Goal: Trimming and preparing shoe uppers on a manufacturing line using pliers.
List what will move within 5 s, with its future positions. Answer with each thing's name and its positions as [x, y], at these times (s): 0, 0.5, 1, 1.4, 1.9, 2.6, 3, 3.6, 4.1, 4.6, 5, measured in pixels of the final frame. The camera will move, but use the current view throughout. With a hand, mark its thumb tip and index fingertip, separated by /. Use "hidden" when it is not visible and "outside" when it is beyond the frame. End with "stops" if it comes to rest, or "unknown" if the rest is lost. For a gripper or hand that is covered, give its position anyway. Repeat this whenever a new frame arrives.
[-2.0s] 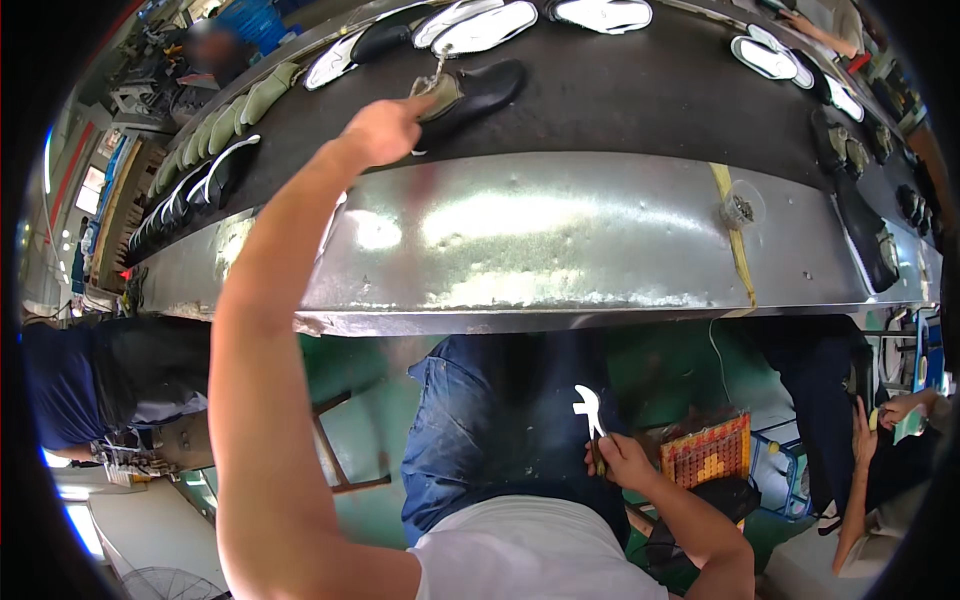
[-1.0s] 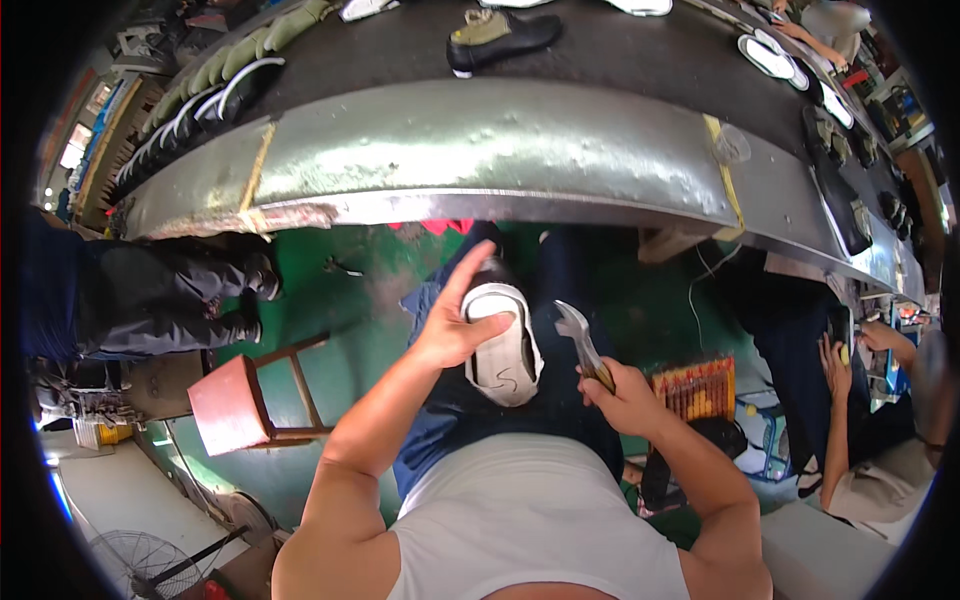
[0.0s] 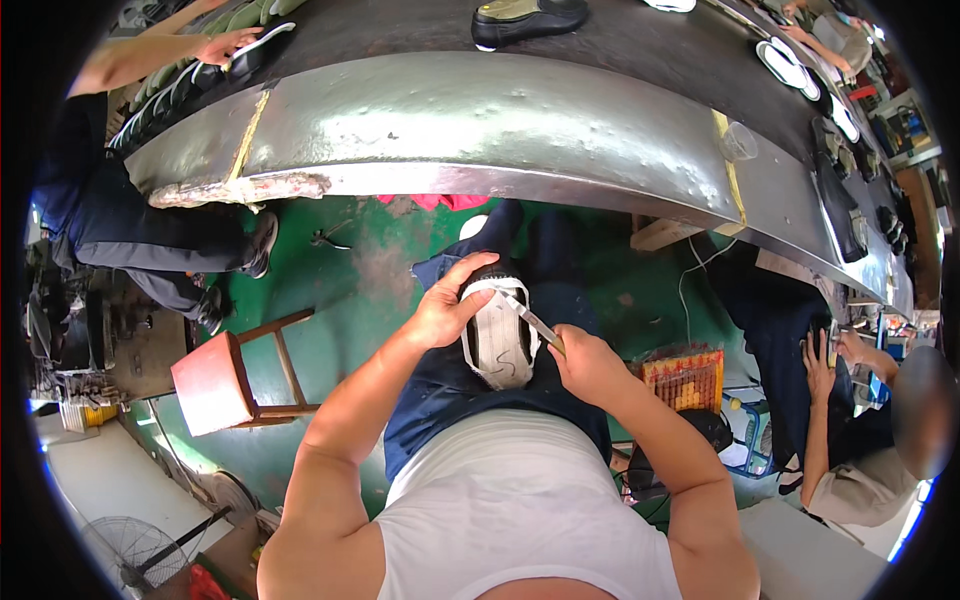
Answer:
metal lasting pliers: [534, 322] [557, 308] [553, 299] [586, 314] [563, 347] [563, 312] [573, 273] [560, 322] [600, 335] [580, 337] [580, 328]
black shoe with white insole: [499, 327] [503, 325] [508, 319] [540, 317] [552, 322] [545, 312] [539, 310] [537, 310] [545, 259] [527, 327] [544, 335]
left hand: [489, 294]/[495, 258] [497, 281]/[498, 253] [484, 337]/[477, 299] [516, 350]/[517, 291] [528, 330]/[525, 305] [519, 308]/[516, 276] [533, 318]/[540, 280] [518, 357]/[506, 305] [551, 243]/[529, 205] [527, 320]/[520, 313] [528, 320]/[516, 328]
right hand: [552, 350]/[556, 336] [561, 349]/[563, 344] [532, 335]/[549, 325] [573, 337]/[582, 338] [592, 364]/[594, 345] [577, 338]/[585, 326] [582, 306]/[586, 303] [570, 349]/[577, 349] [586, 365]/[591, 352] [590, 369]/[590, 359] [590, 352]/[594, 357]

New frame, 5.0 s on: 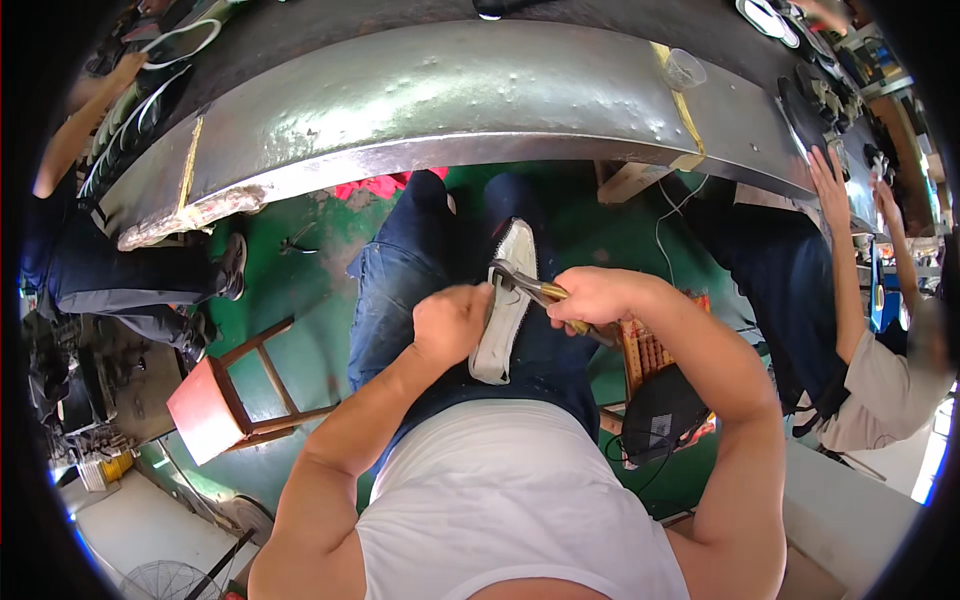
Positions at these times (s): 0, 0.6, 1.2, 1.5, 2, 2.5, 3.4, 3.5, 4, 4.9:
metal lasting pliers: [537, 289] [525, 291] [517, 290] [532, 309] [536, 250] [547, 310] [525, 370] [552, 366] [571, 236] [609, 110]
black shoe with white insole: [502, 303] [492, 297] [488, 300] [498, 302] [502, 301] [496, 302] [502, 299] [498, 299] [475, 305] outside
left hand: [482, 291]/[473, 301] [495, 269]/[479, 251] [487, 283]/[470, 244] [497, 288]/[502, 250] [505, 289]/[511, 255] [507, 285]/[481, 250] [497, 315]/[468, 267] [492, 321]/[459, 274] [456, 334]/[450, 287] outside
right hand: [551, 314]/[558, 319] [541, 314]/[551, 311] [513, 312]/[517, 325] [533, 318]/[529, 331] [536, 255]/[551, 284] [566, 345]/[576, 347] [566, 378]/[566, 370] [576, 386]/[582, 381] [585, 275]/[595, 255] [624, 134]/[643, 107]

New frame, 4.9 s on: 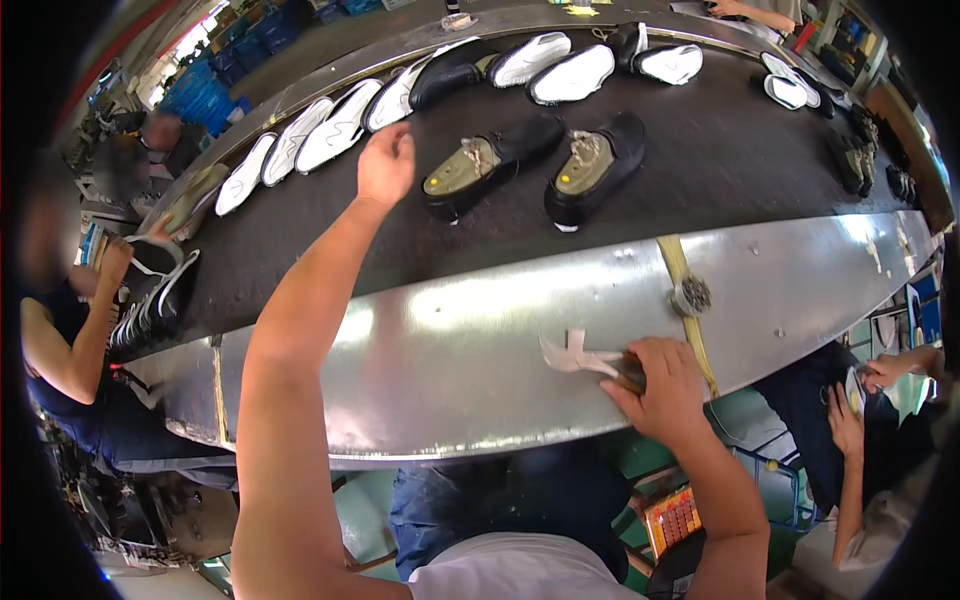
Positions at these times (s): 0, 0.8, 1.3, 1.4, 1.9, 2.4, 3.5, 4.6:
metal lasting pliers: [593, 361] [598, 399] [590, 358] [584, 352] [481, 456] [484, 452] [509, 534] [505, 519]
black shoe with white insole: [453, 72] [459, 78] [360, 245] [333, 287] [344, 359] [417, 384] [494, 501] [491, 496]
black shoe with white insole: [401, 93] [421, 72] [315, 220] [277, 279] [257, 387] stops
left hand: [409, 139]/[409, 130] [441, 102]/[409, 104] [309, 281]/[289, 285] [286, 356]/[270, 359] [335, 477]/[325, 465] [339, 472]/[353, 432] [465, 508]/[462, 474] [453, 496]/[446, 473]
right hand: [611, 385]/[632, 349] [610, 417]/[633, 377] [604, 385]/[624, 352] [602, 374]/[621, 341] [468, 483]/[482, 460] [452, 501]/[463, 459] [514, 560]/[507, 548] [526, 540]/[537, 534]

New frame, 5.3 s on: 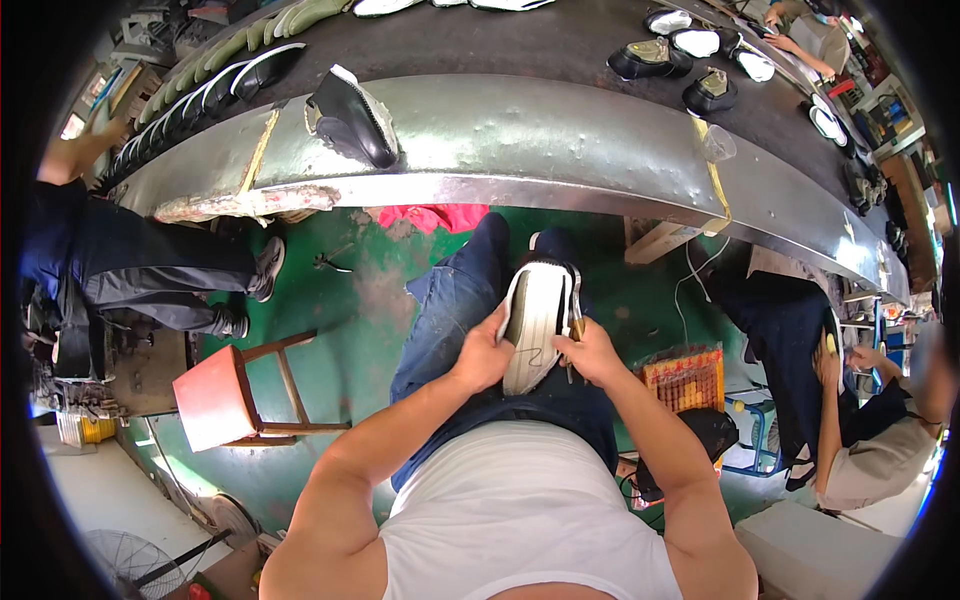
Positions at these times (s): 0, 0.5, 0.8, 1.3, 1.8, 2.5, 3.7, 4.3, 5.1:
metal lasting pliers: [576, 310] [576, 358] [560, 354] [567, 330] [573, 319] [553, 346] [603, 339] [574, 299] [568, 340]
black shoe with white insole: [535, 324] [548, 325] [552, 329] [539, 320] [542, 321] [544, 333] [537, 340] [545, 342] [547, 338]
left hand: [510, 338]/[515, 304] [535, 373]/[511, 313] [531, 350]/[528, 316] [506, 314]/[503, 304] [524, 333]/[532, 297] [528, 356]/[506, 314] [546, 332]/[547, 297] [529, 324]/[525, 316] [539, 330]/[532, 326]
right hand: [552, 337]/[560, 335] [594, 380]/[593, 358] [593, 380]/[592, 361] [594, 355]/[591, 320] [590, 348]/[598, 344] [566, 364]/[582, 363] [601, 367]/[599, 359] [580, 332]/[583, 322] [584, 368]/[588, 360]

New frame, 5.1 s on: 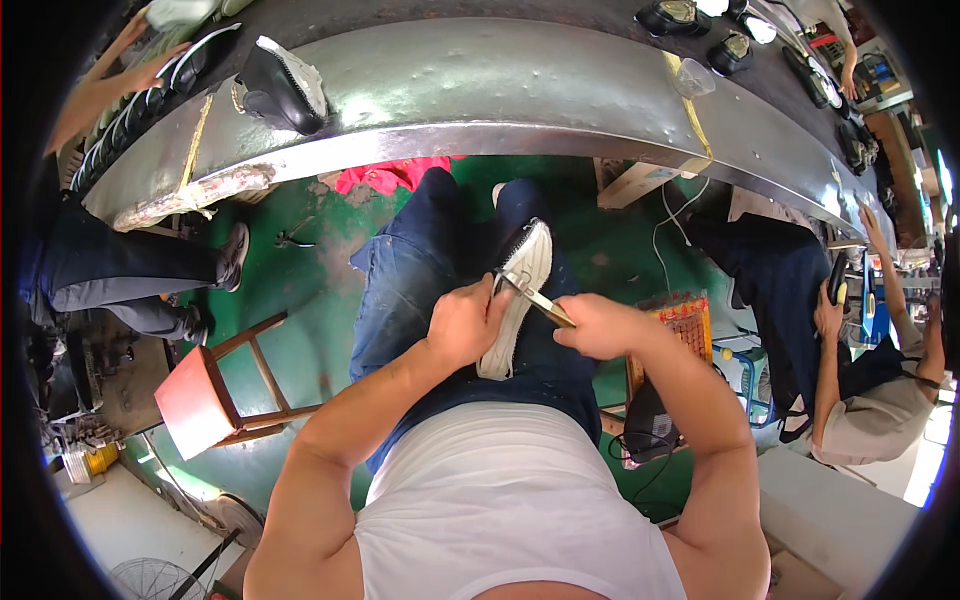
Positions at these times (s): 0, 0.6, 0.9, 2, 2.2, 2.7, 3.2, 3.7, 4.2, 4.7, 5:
metal lasting pliers: [535, 298] [518, 298] [523, 302] [524, 337] [521, 337] [524, 346] [526, 376] [558, 305] [555, 305] [562, 301] [549, 301]
black shoe with white insole: [513, 297] [498, 294] [504, 296] [505, 302] [505, 302] [506, 302] [518, 296] [497, 298] outside stops
black shoe with white insole: [281, 87] [281, 87] [281, 87] [281, 87] [281, 87] [281, 87] [281, 87] [281, 87] [281, 87] [281, 87] [263, 118]
left hand: [502, 290]/[496, 286] [486, 269]/[484, 253] [496, 278]/[492, 238] [511, 287]/[504, 271] [511, 284]/[503, 272] [504, 299]/[499, 278] [506, 322]/[483, 280] [473, 332]/[461, 282] outside [229, 48]/[228, 27] [238, 56]/[253, 67]
right hand: [556, 328]/[561, 318] [523, 323]/[533, 316] [516, 325]/[516, 336] [560, 363]/[557, 332] [557, 354]/[550, 317] [546, 369]/[555, 357] [564, 387]/[565, 380] [557, 335]/[561, 340] [554, 318]/[554, 334] [543, 315]/[538, 328] [551, 317]/[547, 330]

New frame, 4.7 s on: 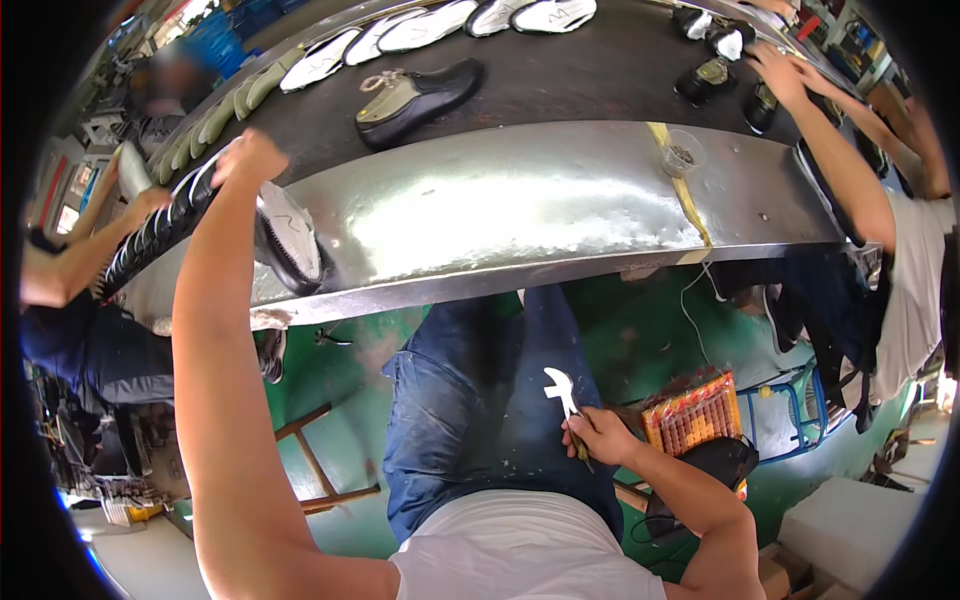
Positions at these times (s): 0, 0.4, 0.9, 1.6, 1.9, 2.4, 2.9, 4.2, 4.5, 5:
metal lasting pliers: [569, 405] [556, 405] [525, 429] [501, 403] [517, 413] [520, 374] [567, 403] [547, 351] [534, 368] [590, 390]
black shoe with white insole: [288, 237] [251, 283] [471, 425] [472, 421] [472, 416] [487, 403] [516, 393] [517, 387] [512, 396] [514, 381]
left hand: [209, 194]/[204, 169] [217, 210]/[235, 214] [453, 414]/[442, 360] [450, 393]/[442, 362] [454, 383]/[446, 357] [465, 437]/[455, 398] [509, 438]/[484, 386] [512, 409]/[513, 366] [493, 421]/[466, 385] [483, 448]/[462, 383]
right hand: [550, 423]/[547, 432] [559, 422]/[558, 432] [535, 467]/[531, 448] [510, 419]/[516, 404] [530, 433]/[541, 420] [514, 417]/[526, 396] [575, 426]/[578, 413] [556, 384]/[566, 376] [545, 390]/[563, 385] [580, 419]/[576, 411]

